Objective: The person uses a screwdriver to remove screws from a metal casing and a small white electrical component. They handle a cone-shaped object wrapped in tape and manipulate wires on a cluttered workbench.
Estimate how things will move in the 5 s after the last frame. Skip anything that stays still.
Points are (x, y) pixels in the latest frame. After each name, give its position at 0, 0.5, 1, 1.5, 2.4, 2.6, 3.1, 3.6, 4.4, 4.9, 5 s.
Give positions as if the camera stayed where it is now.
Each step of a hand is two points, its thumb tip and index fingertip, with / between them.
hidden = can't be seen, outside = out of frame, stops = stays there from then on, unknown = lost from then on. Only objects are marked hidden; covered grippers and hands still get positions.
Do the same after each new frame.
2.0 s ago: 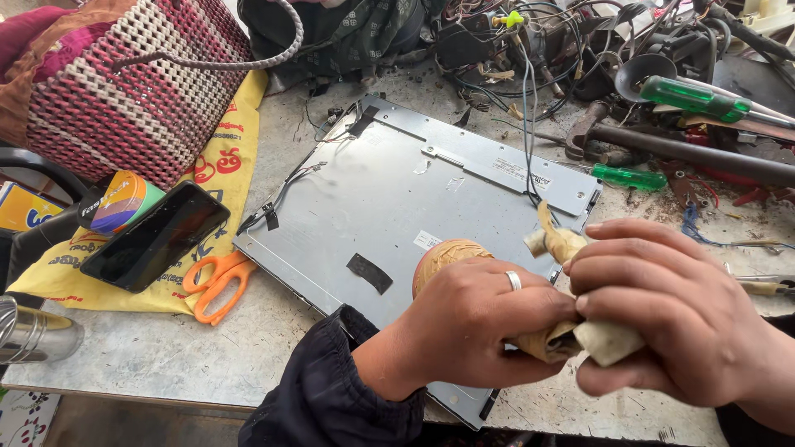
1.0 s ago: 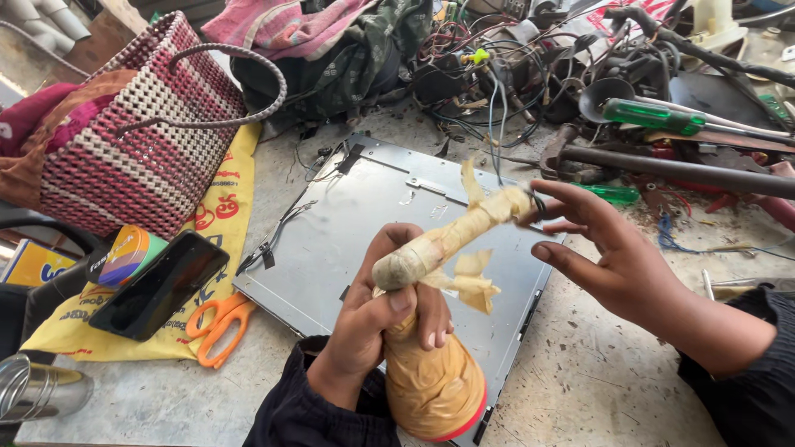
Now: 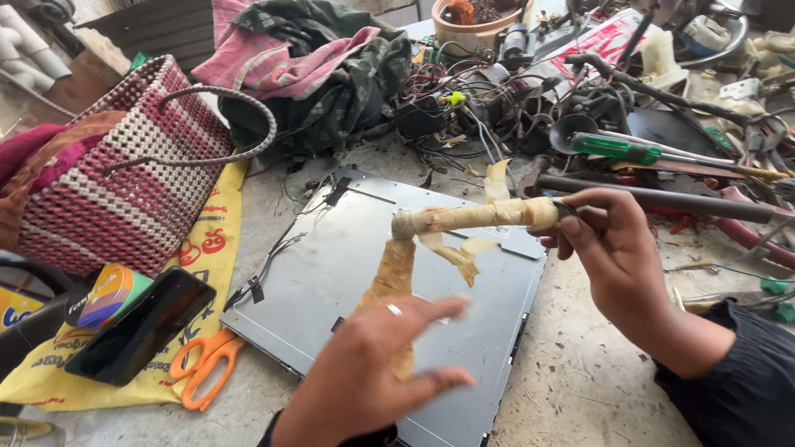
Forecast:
tape-wrapped cone lamp with pipe arm: (391, 273) (352, 280) (362, 227) (333, 229) (298, 215) (289, 222) (254, 370) (312, 367) (402, 360) (423, 358) (424, 356)
left hand: (467, 381)/(459, 305) (488, 319)/(425, 248) (319, 249)/(370, 225) (316, 251)/(348, 273) (377, 262)/(378, 224) (366, 269)/(376, 240) (384, 305)/(368, 310) (387, 297)/(367, 292) (427, 294)/(413, 295) (436, 307)/(423, 303) (435, 303)/(423, 300)
right hand: (571, 225)/(572, 204) (558, 279)/(564, 250) (529, 332)/(491, 303) (516, 337)/(502, 310) (539, 317)/(532, 297) (540, 320)/(530, 295) (542, 330)/(522, 306) (539, 315)/(530, 284) (535, 320)/(521, 300) (523, 300)/(522, 286) (523, 298)/(523, 285)

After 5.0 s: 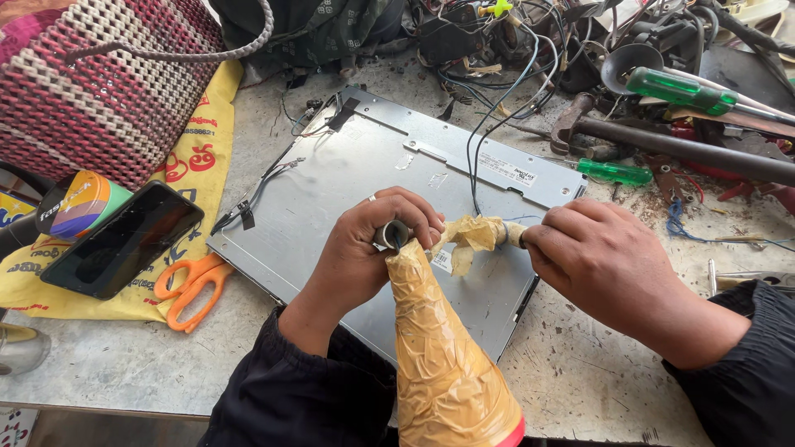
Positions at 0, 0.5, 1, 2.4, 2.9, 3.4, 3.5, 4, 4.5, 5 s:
tape-wrapped cone lamp with pipe arm: (420, 302) (421, 299) (415, 290) (408, 294) (412, 296) (408, 293) (408, 294) (408, 292) (408, 295) (377, 299)
left hand: (438, 250)/(426, 245) (439, 257)/(428, 243) (436, 247)/(424, 235) (429, 249)/(418, 237) (431, 253)/(421, 241) (428, 251)/(418, 241) (429, 252)/(419, 239) (425, 245)/(417, 236) (426, 253)/(418, 241) (409, 246)/(400, 243)
right hand: (531, 254)/(532, 240) (533, 260)/(517, 223) (538, 241)/(523, 221) (535, 252)/(510, 223) (524, 241)/(516, 221) (546, 243)/(529, 230) (548, 250)/(528, 236) (547, 240)/(544, 227) (630, 147)/(625, 139) (574, 213)/(561, 200)

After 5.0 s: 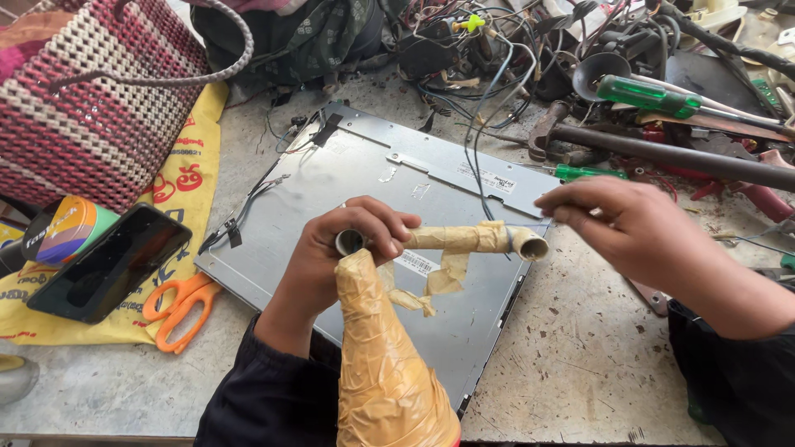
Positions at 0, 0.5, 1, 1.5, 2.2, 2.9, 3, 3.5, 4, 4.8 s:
tape-wrapped cone lamp with pipe arm: (366, 310) (394, 323) (430, 313) (434, 304) (387, 279) (363, 262) (362, 261) (351, 260) (350, 254) (358, 259)
left hand: (397, 256)/(387, 254) (430, 256)/(426, 226) (441, 259)/(394, 167) (446, 298)/(450, 215) (399, 215)/(426, 205) (364, 186)/(376, 177) (362, 188)/(367, 180) (359, 193)/(353, 193) (342, 178)/(359, 203) (369, 191)/(371, 172)
right hand: (558, 217)/(546, 204) (534, 233)/(505, 203) (552, 199)/(542, 168) (581, 169)/(588, 132) (550, 204)/(541, 161) (573, 225)/(587, 214) (571, 214)/(575, 198) (579, 215)/(573, 199) (556, 226)/(566, 211) (587, 174)/(608, 91)

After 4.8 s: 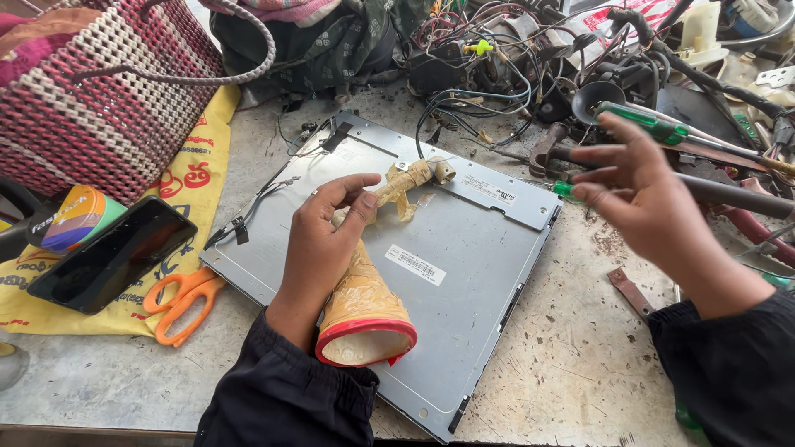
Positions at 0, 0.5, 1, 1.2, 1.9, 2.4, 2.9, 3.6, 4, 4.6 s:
tape-wrapped cone lamp with pipe arm: (359, 263) (362, 268) (362, 267) (357, 277) (360, 285) (369, 293) (373, 301) (418, 343) (420, 348) (417, 333)
small green-handled screwdriver: (566, 190) (578, 191) (605, 185) (576, 191) (550, 225) (553, 225) (568, 222) (608, 229) stops
left hand: (374, 197)/(375, 180) (386, 209)/(381, 188) (384, 208)/(375, 191) (381, 215)/(388, 203) (388, 227)/(396, 200) (405, 229)/(403, 196) (394, 230)/(395, 210) (450, 285)/(474, 305) (449, 290)/(486, 291) (452, 308)/(479, 265)
right hand: (582, 193)/(603, 117) (593, 199)/(595, 181) (615, 198)/(630, 187) (581, 208)/(575, 182) (553, 251)/(534, 196) (553, 248)/(539, 201) (572, 241)/(559, 209) (540, 244)/(543, 168) (526, 263)/(527, 229) (538, 267)/(525, 250)

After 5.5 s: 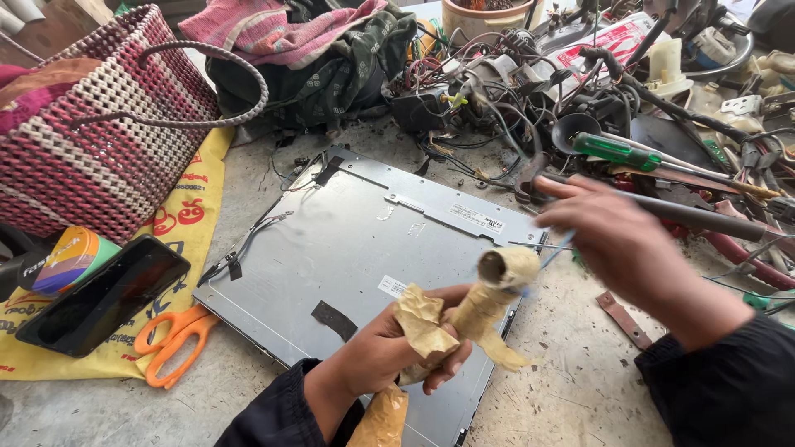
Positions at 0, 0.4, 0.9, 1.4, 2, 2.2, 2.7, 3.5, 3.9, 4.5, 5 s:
tape-wrapped cone lamp with pipe arm: (410, 372) (380, 348) (255, 285) (262, 165) (286, 164) stops
white electrical switch with wires: hidden (507, 120) (533, 148) (531, 203) (529, 200) (554, 202) (524, 277) (528, 280) (548, 274) (521, 266) (548, 219)
tangle of thin wires: (503, 97) (503, 97) (503, 97) (503, 97) (503, 97) (503, 97) (497, 99) (486, 103) stops
left hand: (449, 327)/(487, 288) (410, 318)/(444, 273) (257, 244)/(275, 197) (266, 193)/(285, 159) (497, 290)/(488, 240) (496, 281)/(479, 221) (482, 267)/(495, 230) (489, 269)/(499, 254) (469, 246)/(485, 247) (462, 242)/(477, 241) (464, 249)/(487, 242)
right hand: (554, 234)/(536, 218) (578, 359)/(557, 308) (571, 231)/(558, 212) (485, 334)/(452, 292) (533, 214)/(524, 185) (549, 223)/(546, 202) (504, 305)/(506, 275) (544, 258)/(533, 247) (619, 191)/(612, 186) (521, 300)/(523, 260) (549, 242)/(549, 215)

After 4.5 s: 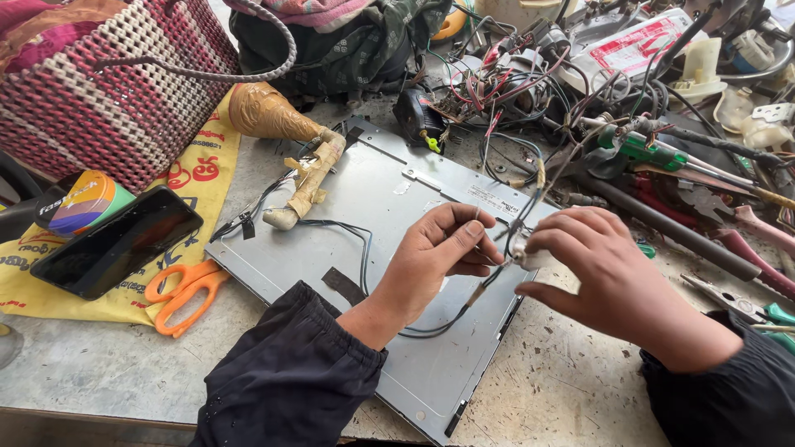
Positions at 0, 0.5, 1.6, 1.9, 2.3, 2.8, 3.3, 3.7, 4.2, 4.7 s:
white electrical switch with wires: (529, 255) (562, 210) (429, 187) (389, 174) (419, 205) (442, 219) (342, 192) (231, 164) (81, 214) (423, 289)
left hand: (474, 225)/(488, 225) (474, 232)/(497, 227) (436, 218)/(447, 185) (389, 191)/(387, 158) (428, 220)/(409, 167) (411, 192)/(411, 171) (266, 179)/(283, 178) (150, 179)/(176, 178) (79, 177)/(132, 186) (427, 231)/(418, 215)
right hand: (525, 288)/(531, 248) (560, 233)/(565, 206) (672, 164)/(656, 149) (689, 161)/(683, 154) (640, 188)/(639, 161) (557, 227)/(598, 146) (680, 149)/(670, 119) (533, 233)/(518, 198) (561, 197)/(560, 147) (500, 147)/(475, 130)

